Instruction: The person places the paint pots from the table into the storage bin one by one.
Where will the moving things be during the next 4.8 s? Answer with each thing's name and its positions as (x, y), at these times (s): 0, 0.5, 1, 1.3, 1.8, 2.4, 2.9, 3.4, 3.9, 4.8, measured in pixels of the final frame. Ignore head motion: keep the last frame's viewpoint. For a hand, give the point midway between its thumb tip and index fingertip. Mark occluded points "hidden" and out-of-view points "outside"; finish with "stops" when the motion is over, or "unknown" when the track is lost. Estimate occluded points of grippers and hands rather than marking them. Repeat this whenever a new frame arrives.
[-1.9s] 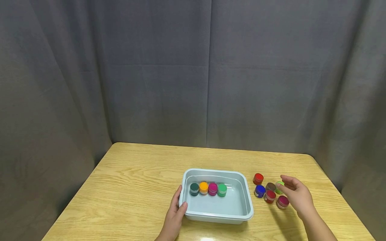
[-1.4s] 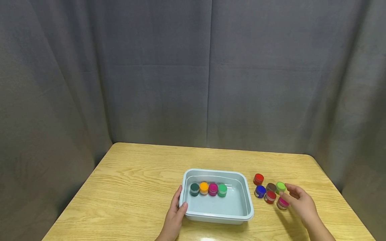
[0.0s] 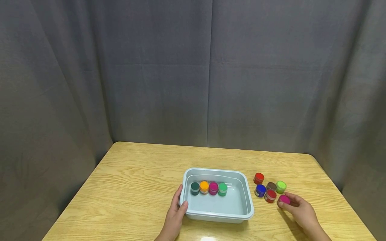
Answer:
magenta paint pot: (283, 201) (284, 192) (272, 183) (262, 181) (245, 179) (222, 184) (209, 190) (200, 193) (196, 194) (195, 199)
right hand: (277, 192) (277, 184) (266, 176) (257, 174) (240, 173) (219, 179) (206, 185) (198, 189) (194, 190) (194, 193)

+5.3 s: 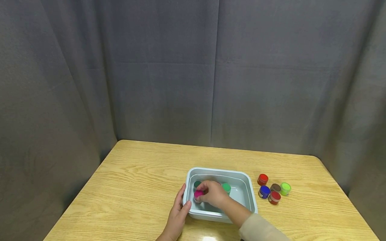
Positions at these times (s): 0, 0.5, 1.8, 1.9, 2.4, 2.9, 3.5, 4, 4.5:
crimson paint pot: (274, 197) (274, 197) (274, 197) (274, 197) (274, 197) (274, 197) (275, 197) (275, 191) (262, 184)
right hand: (197, 191) (210, 184) (263, 181) (266, 183) (270, 188) (269, 190) (270, 190) (270, 184) (257, 178)

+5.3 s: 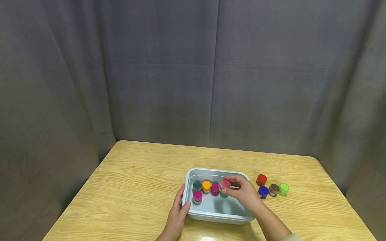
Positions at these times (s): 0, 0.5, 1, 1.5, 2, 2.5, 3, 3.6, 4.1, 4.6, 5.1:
crimson paint pot: (224, 185) (213, 191) (209, 194) (207, 194) stops
right hand: (222, 180) (211, 186) (207, 190) (206, 192) (205, 191) (215, 183) (236, 174) (256, 179) (258, 183) stops

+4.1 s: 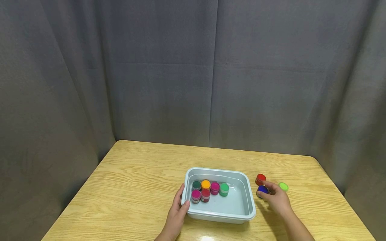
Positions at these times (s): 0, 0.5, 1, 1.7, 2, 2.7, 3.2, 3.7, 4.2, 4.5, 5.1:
blue paint pot: (262, 191) (261, 193) (261, 192) (258, 181) (252, 178) (230, 181) (221, 188) (217, 193) (216, 194) stops
right hand: (257, 183) (255, 186) (256, 184) (253, 175) (248, 172) (226, 176) (218, 183) (214, 188) (213, 190) (212, 191) (215, 185)

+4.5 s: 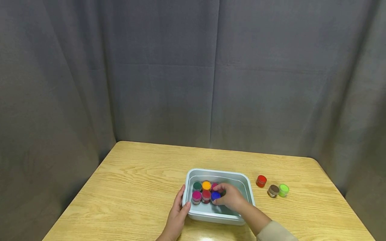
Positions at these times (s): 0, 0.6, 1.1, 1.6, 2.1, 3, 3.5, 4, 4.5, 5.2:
brown paint pot: (273, 191) (273, 191) (273, 191) (273, 191) (273, 191) (273, 191) (271, 193) (271, 193) (266, 186) (252, 179)
right hand: (213, 192) (216, 186) (230, 177) (247, 176) (262, 179) (267, 182) (266, 185) (265, 185) (261, 180) (248, 173)

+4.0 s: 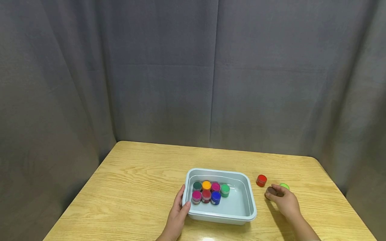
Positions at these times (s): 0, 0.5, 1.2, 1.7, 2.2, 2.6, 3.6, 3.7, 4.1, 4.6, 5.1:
brown paint pot: (271, 192) (266, 186) (252, 178) (237, 183) (228, 190) (226, 192) (225, 197) stops
right hand: (265, 184) (261, 179) (248, 173) (232, 178) (224, 185) (222, 188) (222, 193) (222, 193) (222, 188) (225, 181) (242, 174)

